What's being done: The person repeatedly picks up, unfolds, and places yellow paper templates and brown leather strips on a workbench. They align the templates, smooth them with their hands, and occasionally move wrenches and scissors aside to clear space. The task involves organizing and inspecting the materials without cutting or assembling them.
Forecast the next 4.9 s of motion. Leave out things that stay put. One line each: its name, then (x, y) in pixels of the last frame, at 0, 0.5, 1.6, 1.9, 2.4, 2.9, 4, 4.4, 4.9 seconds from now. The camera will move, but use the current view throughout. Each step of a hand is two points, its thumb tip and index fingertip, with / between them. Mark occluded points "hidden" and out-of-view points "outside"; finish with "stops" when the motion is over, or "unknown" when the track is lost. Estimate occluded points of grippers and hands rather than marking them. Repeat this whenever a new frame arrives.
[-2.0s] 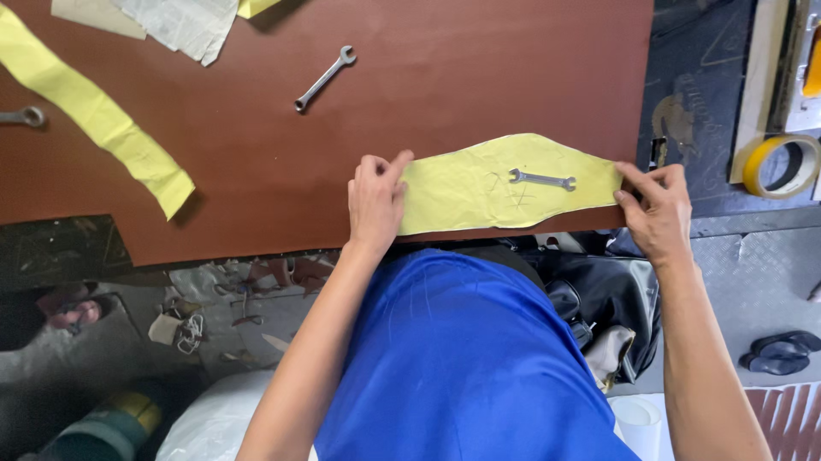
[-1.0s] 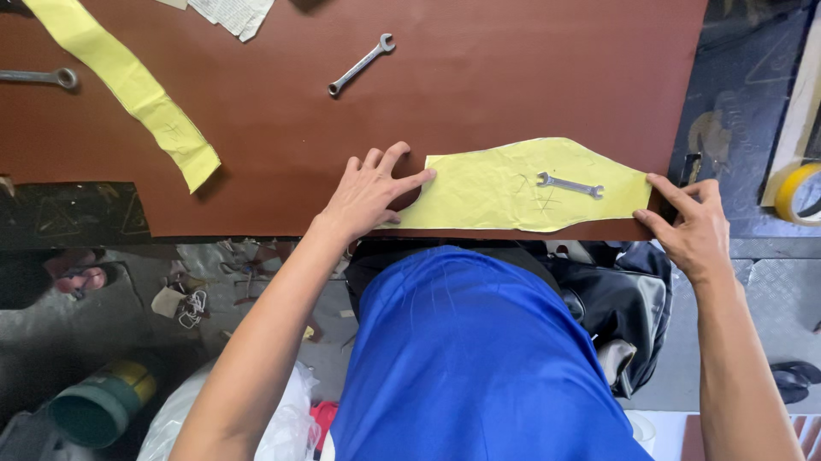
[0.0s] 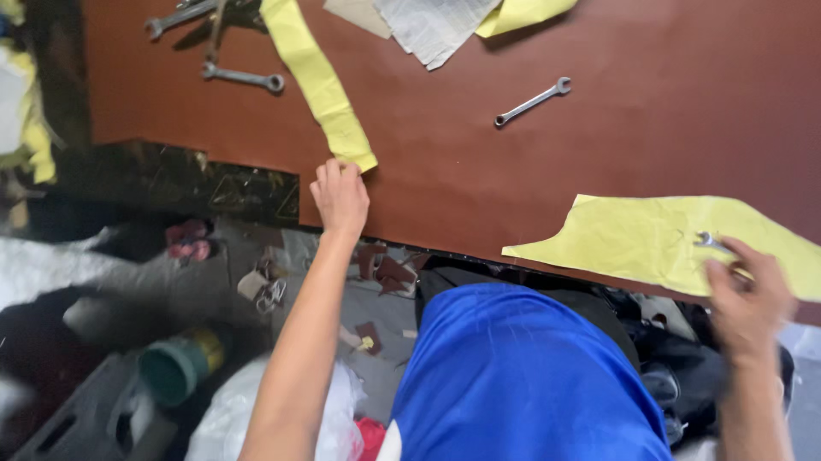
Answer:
narrow yellow paper strip: (318, 79) (341, 133) (391, 194) (401, 195) (404, 196) (405, 191) (373, 200) (411, 166) (426, 203)
left hand: (360, 178)/(359, 170) (368, 236)/(377, 233) (309, 194)/(307, 192) (314, 197)/(313, 186) (307, 191)/(304, 171) (319, 189)/(309, 163) (320, 183)/(327, 169) (340, 216)/(353, 172) (319, 189)/(320, 173)
right hand: (716, 270)/(726, 257) (430, 199)/(432, 174) (500, 206)/(514, 206) (511, 213)/(524, 212) (519, 214)/(540, 207) (437, 222)/(451, 193) (353, 203)/(344, 144) (438, 127)/(438, 124) (515, 214)/(528, 213)

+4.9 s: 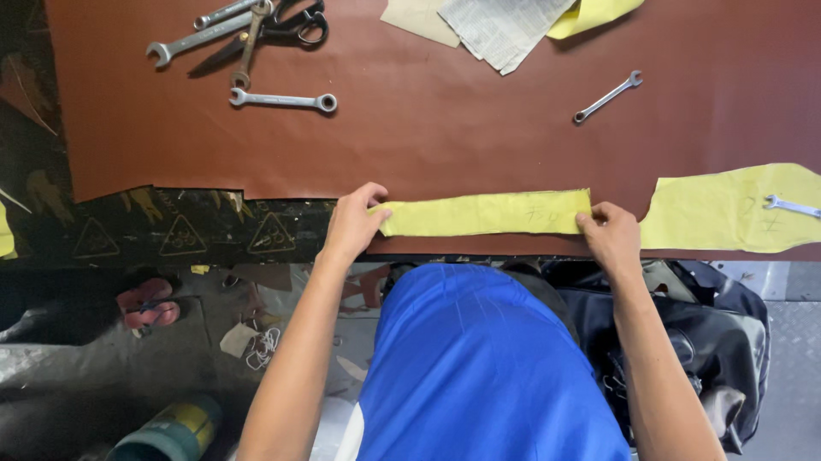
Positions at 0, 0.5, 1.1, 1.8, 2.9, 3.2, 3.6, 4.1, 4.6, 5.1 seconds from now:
narrow yellow paper strip: (485, 214) (488, 222) (502, 202) (360, 103) (299, 26) stops
long notched yellow paper template: outside outside outside outside outside hidden hidden (613, 85) (458, 173) (453, 173)
left hand: (386, 213)/(382, 195) (352, 202)/(346, 191) (482, 201)/(485, 189) (321, 78)/(318, 45) outside unknown
right hand: (581, 216)/(589, 214) (602, 221)/(613, 214) (500, 227)/(502, 207) (511, 207)/(519, 177) (506, 186)/(517, 156) (508, 174)/(519, 143) (559, 109)/(534, 50) (697, 98)/(706, 101) (568, 211)/(574, 208) (589, 223)/(585, 237)

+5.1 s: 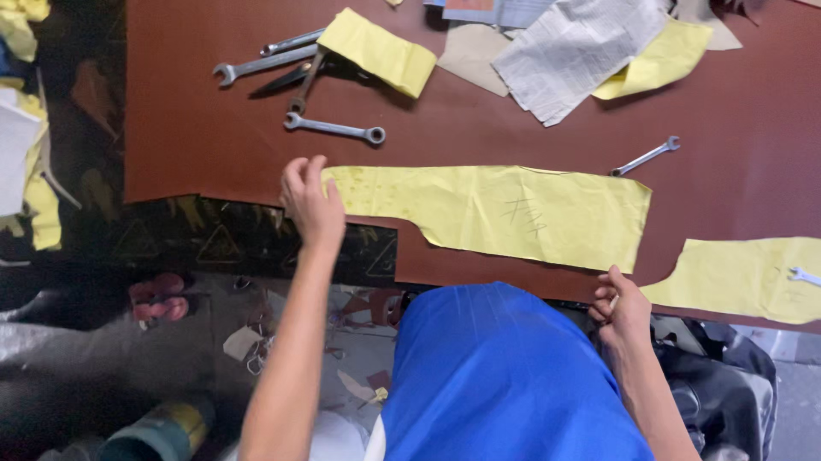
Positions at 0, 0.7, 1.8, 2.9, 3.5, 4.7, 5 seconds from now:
long notched yellow paper template: (494, 213) (488, 213) (485, 217) stops
left hand: (336, 186)/(324, 162) (424, 248)/(397, 193) (319, 179)/(305, 160) (313, 181)/(288, 155) (311, 178)/(291, 155) (429, 239)/(411, 190) (413, 234)/(371, 183)
right hand: (611, 270)/(606, 283) (611, 238)/(645, 198) (609, 241)/(638, 209) (605, 242)/(632, 210) (603, 245)/(646, 203) (604, 259)/(640, 199) (607, 257)/(644, 196)

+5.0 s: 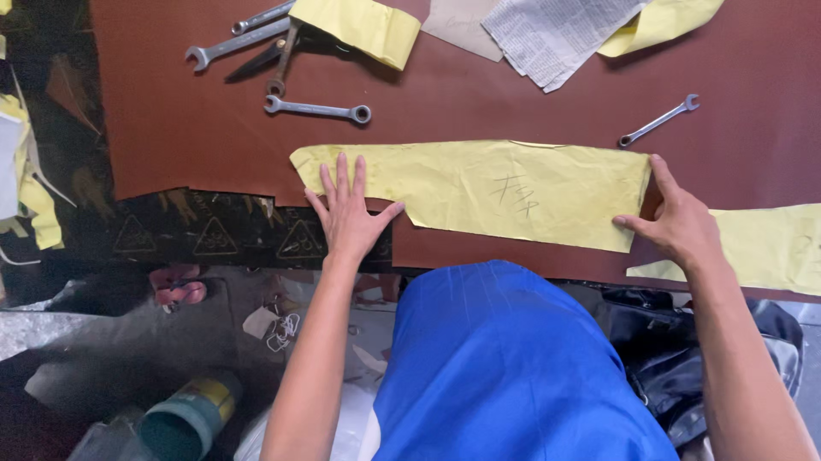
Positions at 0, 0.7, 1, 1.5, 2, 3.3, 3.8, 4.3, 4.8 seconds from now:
long notched yellow paper template: (477, 190) (479, 188) (483, 188) (479, 190) (486, 195) (478, 192) (473, 194) (483, 189) (497, 202)
left hand: (404, 208)/(357, 156) (335, 174)/(292, 145) (319, 184)/(297, 149) (314, 182)/(287, 143) (425, 189)/(393, 155) (353, 189)/(304, 153) (553, 218)/(562, 188) (554, 197)/(543, 148) (420, 189)/(389, 160)
right hand: (615, 224)/(659, 155) (618, 225)/(661, 159) (622, 227)/(666, 159) (631, 213)/(674, 156) (554, 221)/(578, 168) (619, 227)/(654, 159) (613, 235)/(652, 167) (619, 231)/(659, 163) (620, 232)/(657, 166)

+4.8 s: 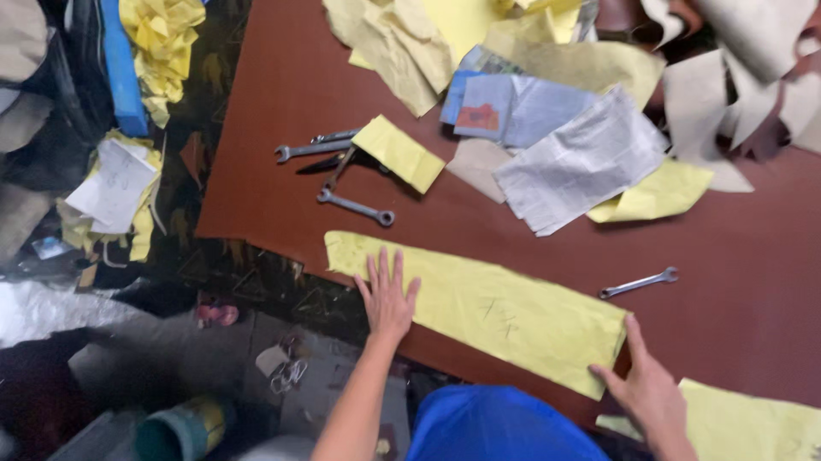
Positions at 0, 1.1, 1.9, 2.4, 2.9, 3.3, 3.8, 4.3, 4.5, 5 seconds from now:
narrow yellow paper strip: (399, 154) (399, 154) (377, 166) (413, 206) (378, 253) (323, 245) (292, 230) (309, 238) (317, 244) (327, 249)
long notched yellow paper template: (477, 305) (402, 271) (380, 300) stops
left hand: (416, 276)/(395, 247) (326, 216)/(315, 193) (311, 174)/(312, 169) (357, 252)/(366, 191) (339, 268)/(341, 211) (291, 236)/(275, 198) (223, 208)/(219, 180) (229, 203)/(232, 170) (228, 206)/(232, 185) (240, 222)/(245, 200)
right hand: (592, 359)/(635, 305) (484, 312)/(502, 293) (412, 188)/(416, 167) (388, 234)/(399, 221) (368, 264)/(379, 249) (365, 250)/(370, 249) (414, 257)/(400, 265) (441, 285)/(440, 281) (444, 291)/(448, 282) (464, 283)/(462, 282)

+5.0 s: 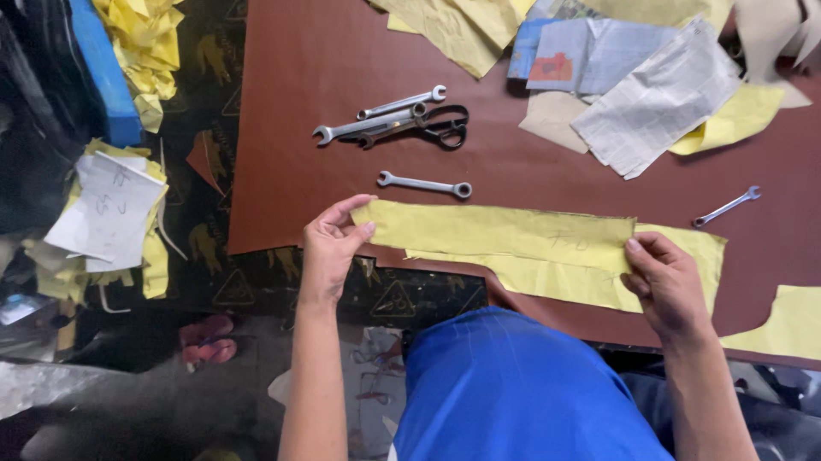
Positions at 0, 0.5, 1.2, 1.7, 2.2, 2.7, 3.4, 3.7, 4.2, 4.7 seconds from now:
narrow yellow paper strip: (494, 236) (495, 235) (497, 232) (492, 232) (501, 227) (504, 231) (501, 235) (519, 235) (497, 254) (508, 289)
left hand: (374, 225)/(372, 199) (378, 224)/(375, 197) (382, 222)/(378, 192) (373, 217)/(363, 184) (376, 211)/(369, 182) (372, 207)/(374, 200) (368, 201)/(366, 199) (416, 213)/(417, 215) (505, 277)/(485, 214) (481, 286)/(480, 222)
right hand: (633, 246)/(628, 245) (632, 250)/(626, 251) (637, 247)/(633, 250) (633, 249)/(628, 246) (643, 244)/(640, 243) (639, 246)/(635, 246) (639, 247)/(634, 246) (605, 250)/(606, 236) (526, 253)/(517, 218) (509, 299)/(497, 272)

